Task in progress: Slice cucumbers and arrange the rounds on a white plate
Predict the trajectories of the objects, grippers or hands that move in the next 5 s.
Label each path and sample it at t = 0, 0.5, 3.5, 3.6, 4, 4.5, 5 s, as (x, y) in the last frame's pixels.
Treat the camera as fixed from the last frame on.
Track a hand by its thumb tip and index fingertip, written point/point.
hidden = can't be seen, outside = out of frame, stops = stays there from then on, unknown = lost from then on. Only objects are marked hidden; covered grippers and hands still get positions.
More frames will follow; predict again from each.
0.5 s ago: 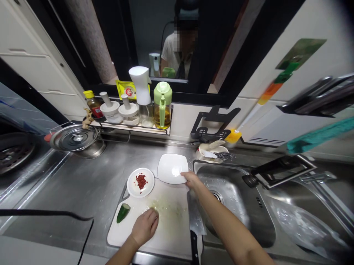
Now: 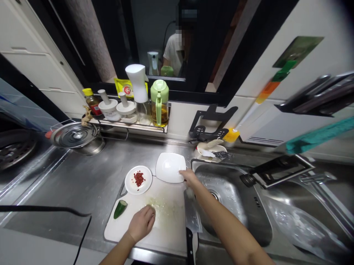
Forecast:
green cucumber piece: (120, 209) (120, 209) (152, 219) (159, 220) (160, 216) stops
black-handled kitchen knife: (191, 220) (191, 220) (191, 220) (191, 220) (190, 212) (186, 214) (169, 217)
left hand: (152, 214)/(155, 214) (152, 215)/(154, 215) (153, 225)/(153, 213) (159, 225)/(160, 213) (161, 220)/(161, 210) (160, 220)/(161, 210) (160, 220)/(163, 214)

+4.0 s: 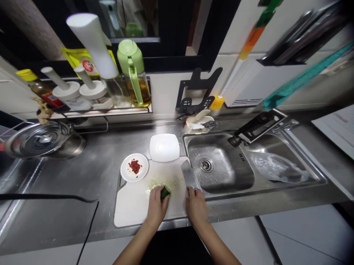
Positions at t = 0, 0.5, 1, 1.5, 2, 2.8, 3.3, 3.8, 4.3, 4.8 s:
black-handled kitchen knife: (190, 181) (186, 184) (172, 190) (172, 188) (172, 194) (172, 195) (172, 194) (171, 194) (169, 191) (167, 188)
right hand: (189, 198)/(187, 189) (197, 202)/(192, 190) (186, 203)/(180, 199) (189, 204)/(178, 197) (196, 213)/(182, 204) (196, 212)/(181, 204) (194, 210)/(181, 204) (191, 207)/(181, 205) (188, 204)/(177, 201) (183, 201)/(176, 200)

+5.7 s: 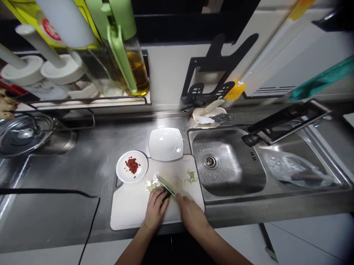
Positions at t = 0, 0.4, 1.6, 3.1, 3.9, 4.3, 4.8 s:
black-handled kitchen knife: (168, 188) (174, 201) (173, 198) (169, 188) (176, 203) stops
right hand: (186, 204)/(177, 200) (200, 224)/(186, 216) (196, 218)/(184, 215) (186, 205)/(177, 199) (200, 226)/(188, 219) (200, 224)/(188, 219) (199, 222)/(188, 220)

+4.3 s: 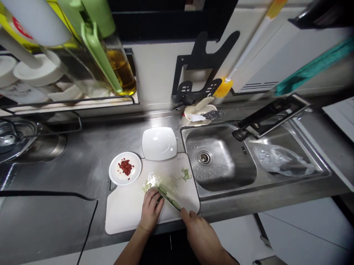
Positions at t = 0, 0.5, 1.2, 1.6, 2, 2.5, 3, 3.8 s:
black-handled kitchen knife: (171, 200) (170, 199) (167, 194) (164, 191) (162, 189) (170, 194) (172, 201) (171, 200)
right hand: (195, 220)/(183, 216) (194, 218)/(183, 217) (188, 211)/(178, 211) (182, 206)/(175, 205) (178, 203)/(170, 199) (191, 214)/(181, 208) (196, 222)/(184, 217) (194, 218)/(182, 215)

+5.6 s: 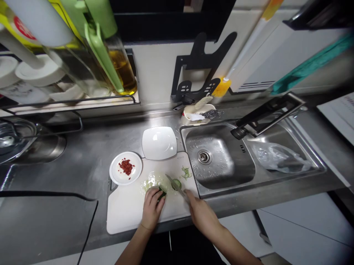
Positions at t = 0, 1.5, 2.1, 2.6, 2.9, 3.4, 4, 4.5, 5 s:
black-handled kitchen knife: hidden (170, 197) (167, 193) (164, 191) (164, 190) (160, 186) (169, 189) (171, 199) (170, 198)

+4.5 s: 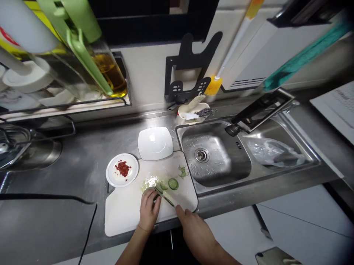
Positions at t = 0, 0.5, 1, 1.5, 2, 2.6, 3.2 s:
black-handled kitchen knife: (168, 199) (167, 198) (165, 196) (164, 194) (161, 191) (158, 188) (166, 194)
right hand: (191, 218)/(178, 212) (190, 216)/(179, 212) (186, 213)/(177, 210) (183, 209)/(174, 208) (178, 205)/(172, 205) (174, 201)/(168, 198) (185, 212)/(175, 205)

